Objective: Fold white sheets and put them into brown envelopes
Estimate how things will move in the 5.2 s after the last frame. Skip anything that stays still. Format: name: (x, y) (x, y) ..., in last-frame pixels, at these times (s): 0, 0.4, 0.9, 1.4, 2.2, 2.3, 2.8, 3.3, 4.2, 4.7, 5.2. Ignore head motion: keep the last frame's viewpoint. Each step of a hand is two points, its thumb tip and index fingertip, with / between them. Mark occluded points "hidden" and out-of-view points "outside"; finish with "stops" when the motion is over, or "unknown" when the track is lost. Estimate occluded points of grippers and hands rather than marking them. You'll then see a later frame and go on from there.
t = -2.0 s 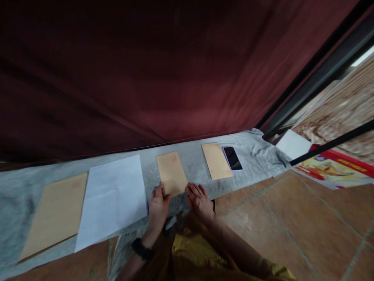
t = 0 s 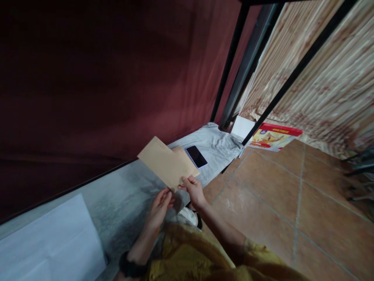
brown envelope: (165, 163) (180, 164) stops
white paper sheet: hidden hidden hidden hidden (51, 272) (41, 280) (46, 279) (50, 275) (136, 209) (137, 207) (134, 206)
left hand: (173, 191)/(170, 190) (182, 183)/(178, 183) (182, 182)/(178, 181) (183, 181)/(178, 181) (75, 230)/(52, 226) (80, 238)/(65, 231) outside outside (90, 263)/(84, 245) (133, 222)/(129, 209) (142, 210)/(140, 195)
right hand: (182, 176)/(180, 180) (189, 175)/(188, 183) unknown

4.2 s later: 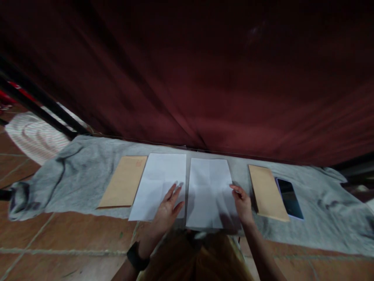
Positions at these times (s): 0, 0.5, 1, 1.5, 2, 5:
stack of brown envelopes: (125, 181) (125, 181) (125, 181) (125, 181) (125, 181) (145, 186)
left hand: (180, 202)/(181, 188) (207, 200)/(209, 188) (215, 198)/(219, 185) (210, 191)/(211, 178) (208, 192)/(202, 179) (136, 195)/(133, 190)
right hand: (233, 191)/(230, 188) (236, 194)/(232, 189) (218, 187)/(214, 179) (214, 187)/(215, 176) (227, 190)/(231, 179) (229, 202)/(229, 189)

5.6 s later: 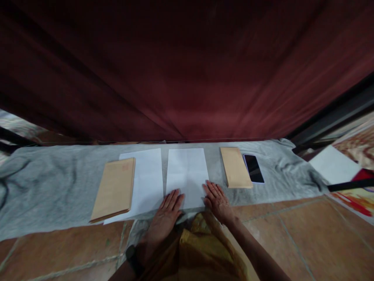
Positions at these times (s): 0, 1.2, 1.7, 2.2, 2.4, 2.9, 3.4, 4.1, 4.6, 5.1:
white paper sheet: (188, 177) (189, 187) (189, 183) (188, 174) (188, 173) (191, 190) (189, 169) (189, 171) (190, 178) (191, 169)
left hand: (178, 210)/(183, 197) (163, 215)/(176, 198) (166, 197)/(176, 192) (172, 183)/(171, 190) (174, 185)/(173, 191) (164, 204)/(181, 197) (161, 185)/(177, 176) (174, 181)/(173, 187) (177, 191)/(181, 187) (178, 178)/(177, 183)
right hand: (205, 200)/(203, 187) (209, 207)/(203, 200) (208, 202)/(202, 189) (209, 180)/(207, 181) (210, 177)/(208, 183) (213, 199)/(204, 196) (214, 183)/(207, 175) (209, 183)/(207, 182) (206, 189)/(204, 186) (206, 178)/(206, 179)

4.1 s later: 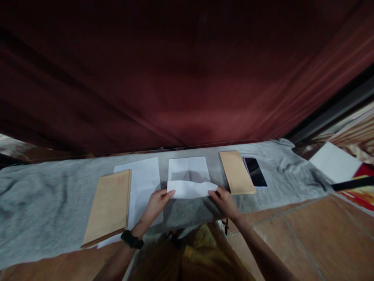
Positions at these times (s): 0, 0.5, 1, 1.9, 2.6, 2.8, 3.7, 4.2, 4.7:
white paper sheet: (189, 180) (190, 187) (190, 176) (189, 172) stops
left hand: (174, 192)/(173, 198) (177, 203)/(181, 198) (177, 189)/(176, 194) (173, 176)/(169, 178) (173, 172)/(168, 175) (173, 172)/(168, 175) (173, 171)/(168, 174) (185, 182)/(185, 172) (187, 184)/(185, 173)
right hand: (210, 192)/(208, 190) (207, 198)/(206, 195) (207, 186)/(207, 186) (205, 167)/(208, 171) (206, 166)/(209, 169) (206, 166)/(209, 169) (190, 178)/(191, 167) (191, 178)/(192, 167) (195, 177)/(198, 166)

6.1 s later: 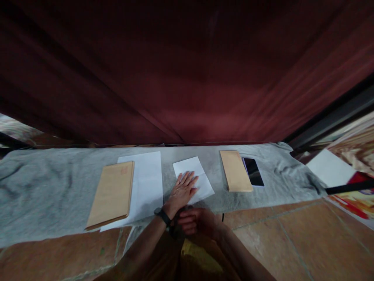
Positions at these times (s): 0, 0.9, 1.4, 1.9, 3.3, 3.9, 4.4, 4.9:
white paper sheet: (193, 180) (191, 181) (191, 179) (189, 185) (189, 178) (188, 175) stops
left hand: (196, 189)/(198, 179) (181, 176)/(178, 166) (188, 199)/(182, 185) (176, 200)/(178, 191) (175, 182)/(174, 184) (175, 177)/(172, 179) (175, 176)/(171, 177) (175, 176)/(171, 175)
right hand: (186, 211)/(182, 217) (191, 167)/(192, 158) (201, 185)/(200, 176) (204, 204)/(194, 194) (201, 179)/(203, 179) (199, 173)/(202, 175) stops

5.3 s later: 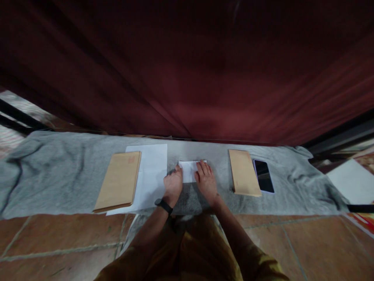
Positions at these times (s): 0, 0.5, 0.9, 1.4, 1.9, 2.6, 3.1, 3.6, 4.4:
left hand: (180, 171)/(176, 169) (188, 181)/(188, 175) (196, 192)/(191, 177) (194, 195)/(188, 179) (189, 192)/(188, 178) (189, 176)/(184, 164) (194, 181)/(186, 166) (195, 181)/(199, 172) (189, 175)/(185, 175)
right hand: (198, 173)/(197, 165) (195, 176)/(195, 166) (195, 177)/(195, 166) (204, 173)/(207, 162) (192, 176)/(192, 165) (199, 176)/(201, 165) (208, 178)/(211, 168) (212, 180)/(209, 173) (206, 178)/(206, 178)

